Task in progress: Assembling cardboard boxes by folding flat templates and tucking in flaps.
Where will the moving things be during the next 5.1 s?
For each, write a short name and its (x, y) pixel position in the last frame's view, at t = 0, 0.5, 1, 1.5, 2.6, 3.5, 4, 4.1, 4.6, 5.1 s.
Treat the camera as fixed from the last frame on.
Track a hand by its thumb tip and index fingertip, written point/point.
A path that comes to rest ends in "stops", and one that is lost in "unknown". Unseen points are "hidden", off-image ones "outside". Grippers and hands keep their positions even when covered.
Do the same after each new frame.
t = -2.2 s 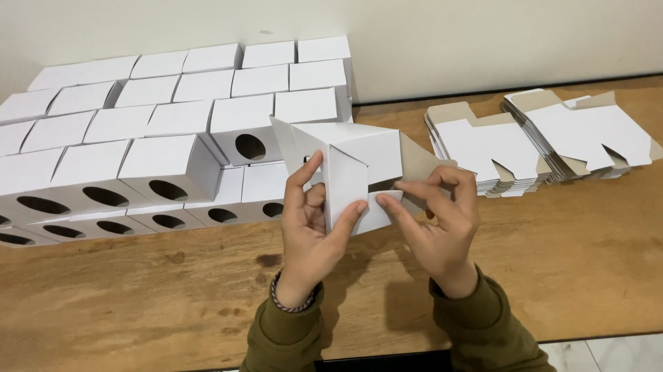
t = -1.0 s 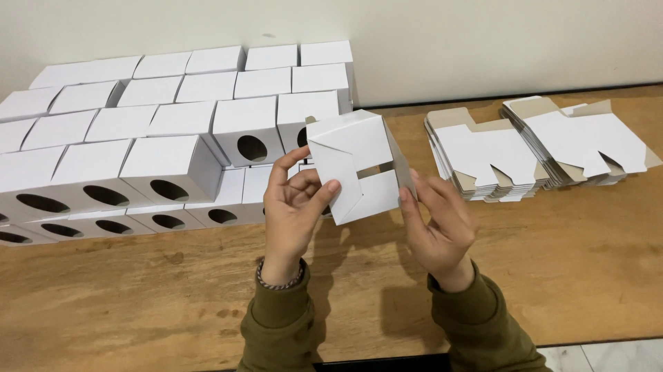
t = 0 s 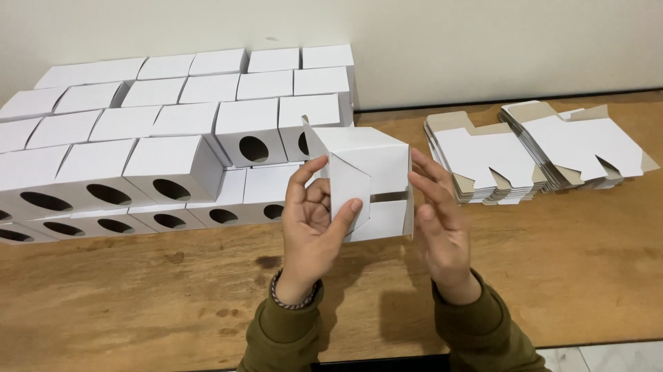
white cardboard box with oval window: (368, 184) (364, 182) (363, 185) (367, 188) (373, 186) (358, 180) (365, 162) (376, 161) (409, 165) (356, 149)
left hand: (357, 202)/(322, 157) (367, 210)/(335, 164) (359, 210)/(331, 163) (360, 211)/(335, 164) (377, 215)/(353, 172) (307, 200)/(302, 163) (330, 212)/(319, 167) (343, 221)/(336, 176) (335, 211)/(344, 183) (341, 212)/(291, 149)
right hand: (431, 206)/(414, 174) (392, 209)/(401, 185) (396, 203)/(409, 185) (385, 214)/(402, 185) (429, 179)/(427, 185) (406, 205)/(408, 194) (447, 181)/(408, 172) (458, 177)/(411, 168) (417, 229)/(483, 140) (388, 221)/(428, 183)

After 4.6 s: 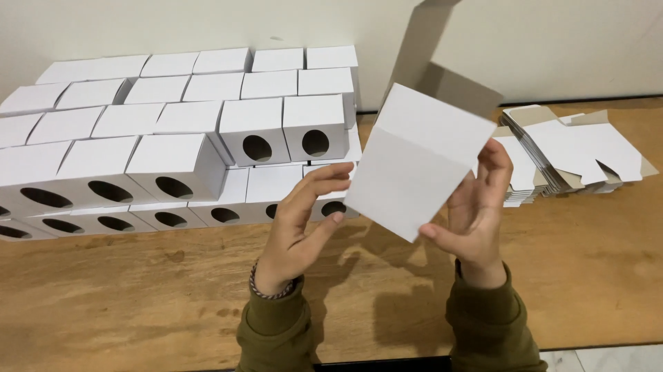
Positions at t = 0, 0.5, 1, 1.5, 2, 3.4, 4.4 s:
white cardboard box with oval window: (416, 165) (364, 149) (383, 194) (384, 205) (382, 202) (385, 215) (384, 226)
left hand: (343, 210)/(353, 182) (348, 211)/(299, 148) (344, 238)/(339, 173) (346, 240)/(351, 181) (348, 234)/(349, 180) (356, 249)/(363, 198) (355, 260)/(381, 206)
right hand: (423, 230)/(490, 142) (394, 221)/(435, 184) (427, 189)/(440, 173) (417, 191)/(433, 182) (429, 181)/(429, 203) (428, 177)/(423, 161) (403, 197)/(401, 192)

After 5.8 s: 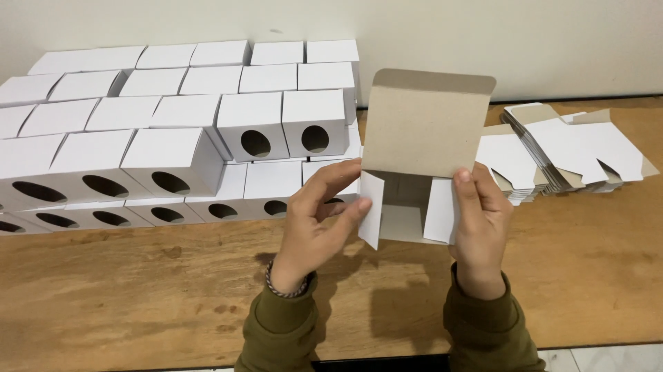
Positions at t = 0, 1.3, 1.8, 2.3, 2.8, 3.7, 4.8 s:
white cardboard box with oval window: (409, 202) (411, 197) (399, 203) (381, 209) (401, 206) (387, 209) (363, 204)
left hand: (370, 205)/(361, 169) (364, 208)/(358, 173) (372, 209)/(356, 166) (366, 207)/(347, 161) (387, 284)/(364, 161) (358, 253)/(336, 155) (345, 247)/(319, 153)
right hand: (472, 179)/(455, 176) (466, 178)/(449, 170) (447, 175)/(430, 170) (430, 185)/(416, 178) (454, 177)/(435, 174) (483, 236)/(447, 215) (401, 234)/(390, 228)

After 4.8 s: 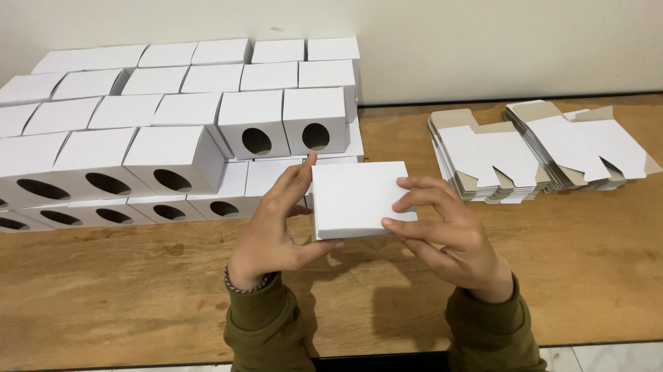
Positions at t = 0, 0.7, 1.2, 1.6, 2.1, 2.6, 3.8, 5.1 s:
white cardboard box with oval window: (360, 200) (377, 212) (368, 211) (370, 210) (378, 204) (373, 196) (348, 150) (374, 155)
left hand: (343, 243)/(317, 149) (362, 256)/(352, 163) (351, 251)/(346, 162) (348, 248)/(349, 163) (362, 250)/(343, 154) (357, 240)/(326, 147) (343, 199)/(321, 188) (336, 179)/(327, 153)
right hand: (399, 231)/(387, 224) (370, 255)/(368, 243) (378, 242)/(350, 242) (378, 245)/(353, 245) (367, 245)/(369, 235) (372, 238)/(358, 224) (372, 199)/(412, 156) (402, 218)/(443, 132)

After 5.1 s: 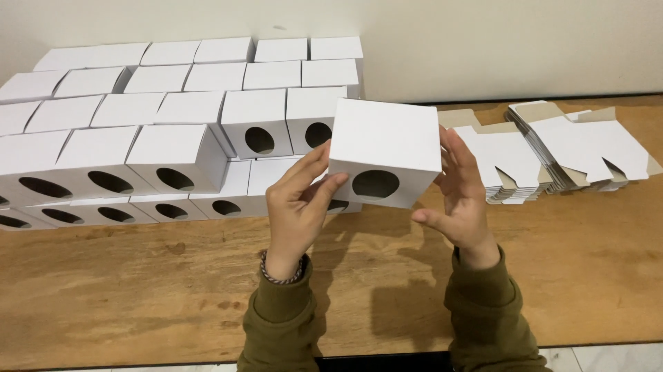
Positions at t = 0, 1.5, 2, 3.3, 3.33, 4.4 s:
white cardboard box with oval window: (383, 153) (380, 175) (288, 176) (232, 160) stops
left hand: (344, 177)/(336, 151) (346, 213)/(329, 139) (261, 203)/(242, 167) (212, 178)/(184, 175) (212, 178)/(184, 175) (487, 192)/(474, 176)
right hand: (410, 217)/(452, 130) (410, 196)/(425, 139) (325, 197)/(327, 169) (263, 175)/(267, 156) (264, 175)/(268, 156) (510, 185)/(522, 176)

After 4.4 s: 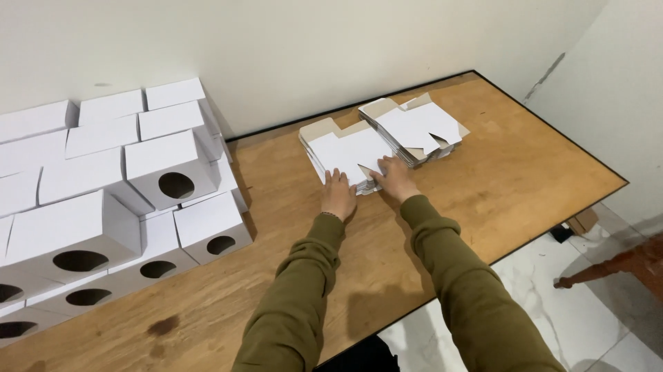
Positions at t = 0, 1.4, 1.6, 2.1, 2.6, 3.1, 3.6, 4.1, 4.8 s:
white cardboard box template with oval window: (348, 151) (299, 131) (268, 137) (178, 197) (181, 223) (193, 214) (196, 198) (202, 215) (199, 202)
left hand: (354, 185)/(343, 174) (318, 188)/(262, 143) (273, 211)/(224, 168) (192, 261)/(197, 212) (201, 249)/(195, 238) (196, 295)/(186, 257) (214, 253)/(201, 269) (219, 255)/(224, 254) (187, 232)/(190, 240)
right hand: (373, 172)/(380, 162) (350, 152)/(348, 144) (332, 166)/(332, 161) (243, 215)/(234, 196) (252, 223)/(222, 231) (278, 206)/(249, 210) (256, 221)/(261, 216) (241, 240)/(241, 240) (251, 212)/(249, 219)

